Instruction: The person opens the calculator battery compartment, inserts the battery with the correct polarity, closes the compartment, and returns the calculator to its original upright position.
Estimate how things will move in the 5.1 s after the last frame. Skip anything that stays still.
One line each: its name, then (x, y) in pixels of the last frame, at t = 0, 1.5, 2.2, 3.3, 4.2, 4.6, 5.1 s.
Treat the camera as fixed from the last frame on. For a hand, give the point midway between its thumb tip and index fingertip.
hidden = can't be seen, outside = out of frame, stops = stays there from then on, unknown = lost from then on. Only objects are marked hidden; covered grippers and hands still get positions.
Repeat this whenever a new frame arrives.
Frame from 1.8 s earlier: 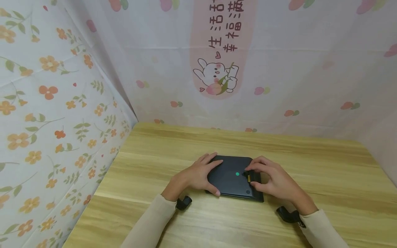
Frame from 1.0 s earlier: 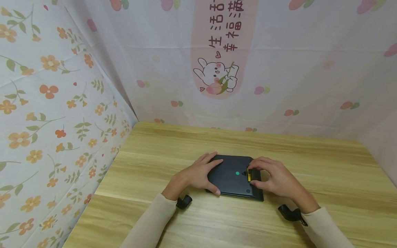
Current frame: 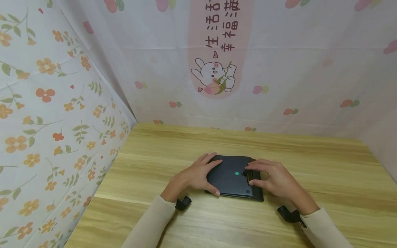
left hand: (224, 177) (241, 172) (248, 174) (249, 174) (249, 175) (248, 175) (243, 173)

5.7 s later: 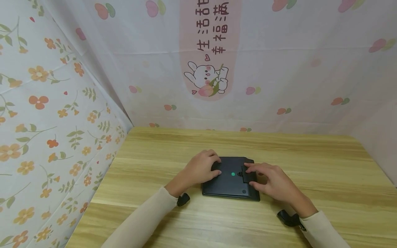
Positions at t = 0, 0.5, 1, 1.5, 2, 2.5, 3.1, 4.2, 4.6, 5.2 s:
left hand: (223, 169) (216, 166) stops

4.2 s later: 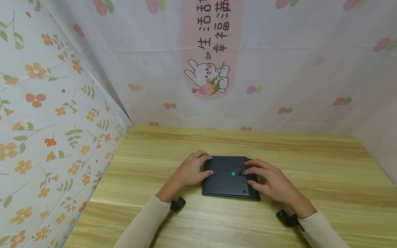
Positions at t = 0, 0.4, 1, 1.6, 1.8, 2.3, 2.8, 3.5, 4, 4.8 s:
right hand: (249, 179) (249, 179) (248, 179) (248, 180) (248, 179) (248, 180) (247, 176) (249, 169) (249, 165) (247, 163)

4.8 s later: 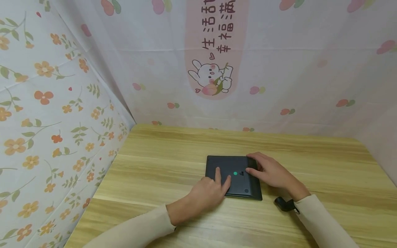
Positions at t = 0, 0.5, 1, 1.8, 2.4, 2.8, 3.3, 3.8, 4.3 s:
black desktop calculator: (233, 177) (233, 175) (233, 172) (234, 168) (236, 165) (237, 163) (238, 158) (238, 156) (237, 155)
left hand: (228, 184) (228, 182) (227, 179) (223, 173) (219, 165) (217, 161) (215, 156) (214, 153) (212, 153)
right hand: (249, 163) (251, 161) (257, 164) (257, 165) (260, 164) (261, 164) (262, 167) (262, 165) (268, 165)

